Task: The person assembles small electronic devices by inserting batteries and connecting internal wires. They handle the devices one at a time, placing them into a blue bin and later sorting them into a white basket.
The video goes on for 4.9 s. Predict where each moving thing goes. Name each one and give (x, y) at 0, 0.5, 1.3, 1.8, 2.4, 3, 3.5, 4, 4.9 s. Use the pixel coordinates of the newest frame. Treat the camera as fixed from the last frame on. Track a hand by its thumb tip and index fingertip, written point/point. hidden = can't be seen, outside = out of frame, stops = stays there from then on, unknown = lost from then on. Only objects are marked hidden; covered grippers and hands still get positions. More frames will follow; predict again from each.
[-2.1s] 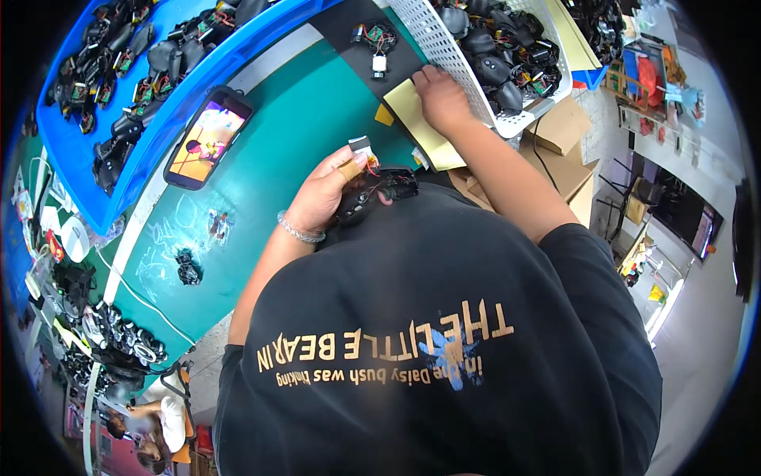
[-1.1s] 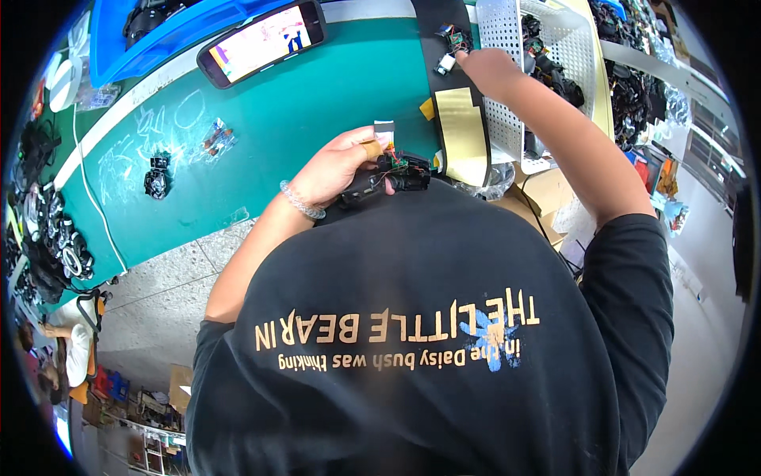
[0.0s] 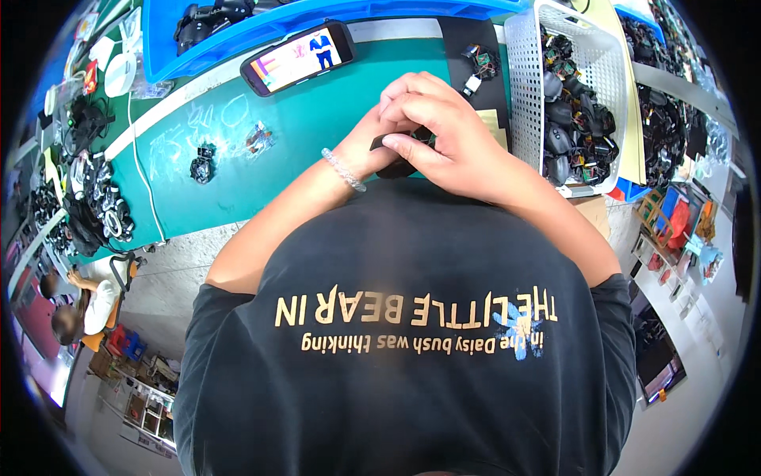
black device with wired battery: (402, 155) (453, 131) (456, 129) (459, 129) (459, 132) (473, 177) (477, 183) (465, 173) (448, 100)
black foam strip: (380, 142) (481, 84) (480, 90) (483, 87) (487, 93) (490, 127) (480, 146) (486, 86) hidden
left hand: (421, 139)/(433, 116) (445, 95)/(459, 93) (444, 100)/(454, 89) (454, 103)/(444, 96) (448, 107)/(452, 101) (456, 153)/(469, 142) (468, 162)/(477, 151) (466, 158)/(470, 142) (436, 103)/(431, 84)
right hand: (396, 137)/(392, 119) (463, 88)/(472, 74) (462, 91)/(472, 72) (466, 89)/(475, 73) (460, 100)/(464, 69) (498, 115)/(488, 107) (496, 161)/(494, 129) (475, 91)/(478, 83) (490, 73)/(490, 67)

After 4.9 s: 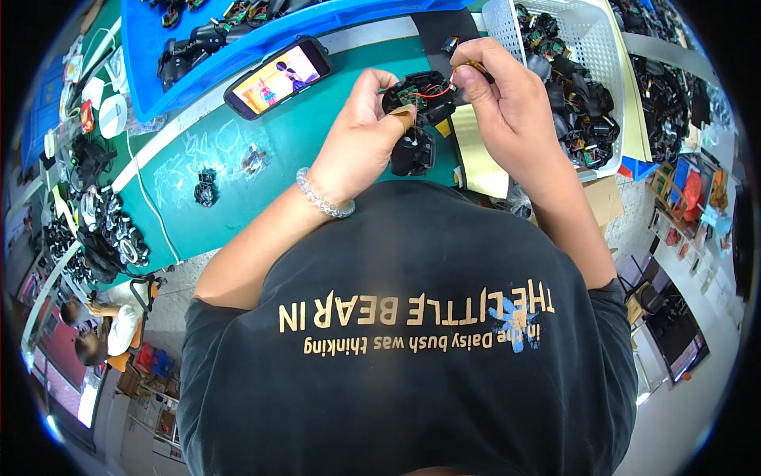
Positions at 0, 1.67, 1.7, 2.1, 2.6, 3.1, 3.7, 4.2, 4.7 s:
black device with wired battery: (421, 105) (385, 81) (385, 82) (384, 86) (386, 83) (386, 80) (391, 93) (399, 99) (406, 114)
left hand: (411, 109)/(405, 89) (387, 79)/(376, 64) (385, 78)/(374, 62) (387, 77)/(375, 55) (387, 78)/(377, 53) (384, 75)/(376, 54) (387, 89)/(390, 73) (394, 87)/(406, 79) (386, 98)/(399, 106)
right hand: (457, 70)/(458, 64) (395, 74)/(397, 55) (395, 74)/(397, 55) (395, 64)/(399, 52) (403, 67)/(409, 55) (401, 59)/(409, 51) (407, 71)/(413, 64) (412, 63)/(417, 61) (416, 73)/(431, 70)

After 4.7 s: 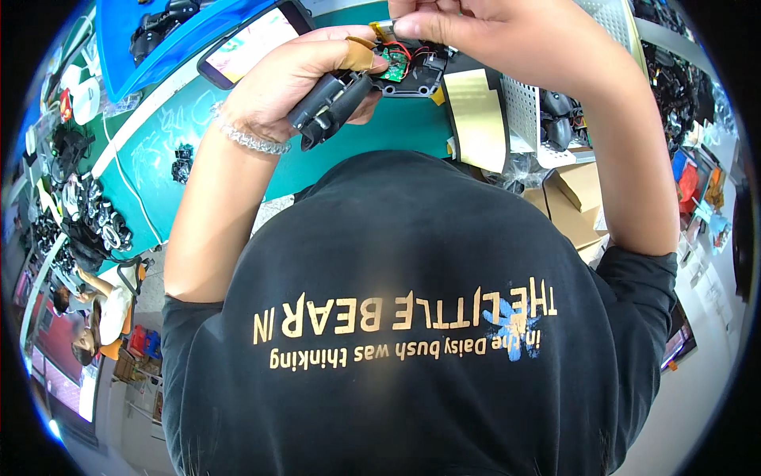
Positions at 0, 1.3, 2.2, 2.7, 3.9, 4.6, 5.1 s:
black device with wired battery: (398, 71) (403, 88) (401, 121) (385, 88) (412, 129) (343, 113) (361, 102)
left hand: (375, 54)/(390, 63) (386, 83)/(400, 82) (395, 116)/(400, 99) (376, 94)/(370, 78) (395, 97)/(445, 87) (337, 81)/(355, 77) (353, 67)/(373, 66)
right hand: (412, 23)/(431, 21) (393, 20)/(420, 58) (398, 92)/(409, 101) (374, 80)/(402, 86) outside (524, 32)/(546, 10) (558, 29)/(567, 26)

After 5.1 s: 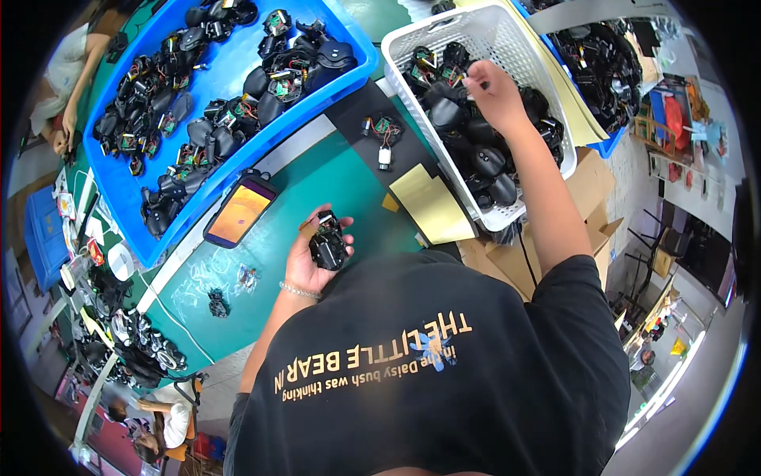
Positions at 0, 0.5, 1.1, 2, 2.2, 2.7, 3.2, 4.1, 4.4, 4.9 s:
black device with wired battery: (328, 242) (330, 239) (324, 244) (345, 213) (352, 203) (357, 227) (339, 217) (329, 216) (325, 213) (338, 214)
black device with wired battery: hidden (445, 96) (442, 80) (457, 92) (421, 167) (360, 255) (383, 233) (369, 243) (365, 240) (352, 256)
left hand: (311, 218)/(328, 206) (304, 216)/(334, 193) (299, 225)/(326, 207) (321, 186)/(352, 173) (324, 175)/(363, 162) (332, 223)/(377, 203) (317, 225)/(349, 178) (367, 248)/(338, 185) (363, 238)/(332, 191) (317, 226)/(362, 201)
right hand: (461, 84)/(469, 74) (467, 83)/(465, 72) (451, 89)/(447, 59) (486, 83)/(459, 85) (448, 149)/(419, 151) (382, 269)/(378, 247) (415, 240)/(413, 245) (392, 247)/(391, 245) (391, 247)/(389, 247) (384, 267)/(378, 262)

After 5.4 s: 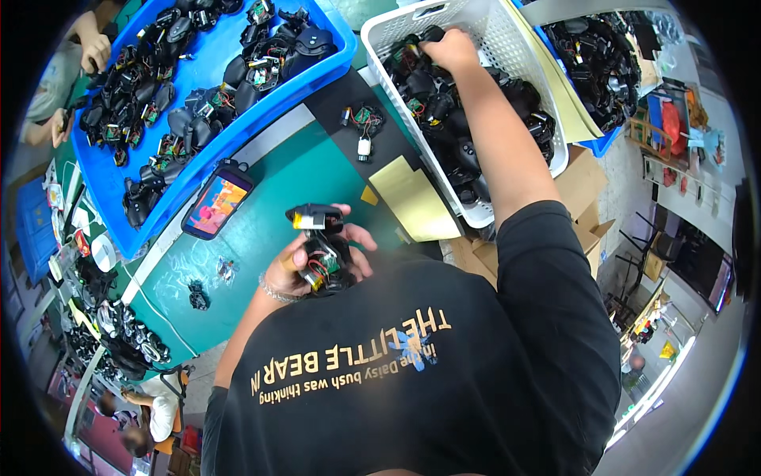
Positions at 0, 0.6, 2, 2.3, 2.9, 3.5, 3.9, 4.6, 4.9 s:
black device with wired battery: (316, 221) (330, 175) (241, 237) (264, 232) (313, 172) (342, 190) (332, 220) (289, 196) (305, 208)
black device with wired battery: (326, 264) (336, 221) (255, 265) (277, 264) (326, 210) hidden hidden hidden hidden
black device with wired battery: (428, 43) (404, 163) (339, 237) stops
black device with wired battery: hidden hidden hidden (414, 53) (394, 147) (329, 243) (330, 262) (288, 231) hidden
black device with wired battery: hidden hidden hidden hidden (402, 54) (402, 54) (402, 54) (424, 39) (317, 221)
left hand: (296, 256)/(350, 204) (309, 189)/(361, 175) (226, 247)/(254, 222) (245, 241)/(279, 219) (294, 177)/(338, 175) (315, 195)/(350, 195) (290, 221)/(366, 193) (244, 206)/(300, 173) (289, 188)/(338, 169)
right hand: (419, 43)/(447, 34) (424, 183)/(401, 142) (375, 99)/(382, 93) (412, 46)/(423, 38) (393, 192)/(391, 128) (354, 296)/(318, 284) (394, 186)/(388, 148) (440, 24)/(444, 13) (313, 229)/(303, 203)

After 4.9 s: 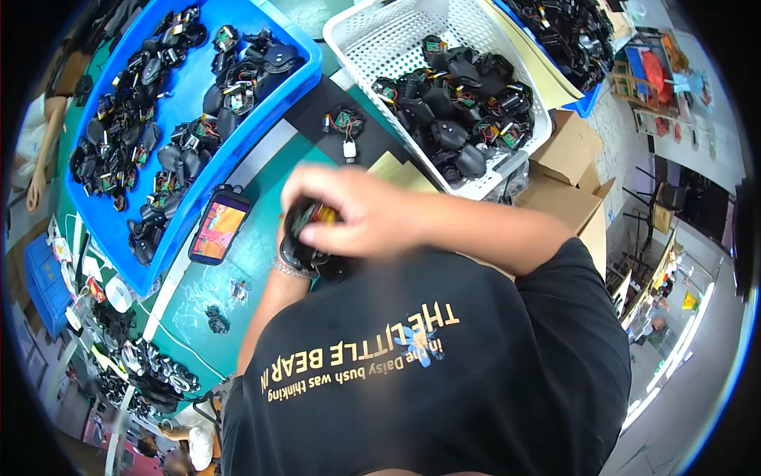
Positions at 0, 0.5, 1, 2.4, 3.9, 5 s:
black device with wired battery: (297, 219) (333, 240) (323, 242) (274, 279) (249, 286) (249, 286)
black device with wired battery: (312, 228) (321, 276) (322, 258) hidden hidden hidden
bunch of black devices: hidden hidden (150, 230) (150, 230) (169, 212) (135, 251)
left hand: (281, 201)/(327, 175) (288, 247)/(350, 209) (287, 234)/(342, 205) (285, 276)/(263, 266) (145, 207)/(162, 209) (100, 238)/(104, 215)
right hand: (307, 237)/(294, 213) (345, 209)/(319, 155) (452, 76)/(463, 58) (272, 242)/(253, 217) (156, 235)/(152, 226) (121, 261)/(105, 243)

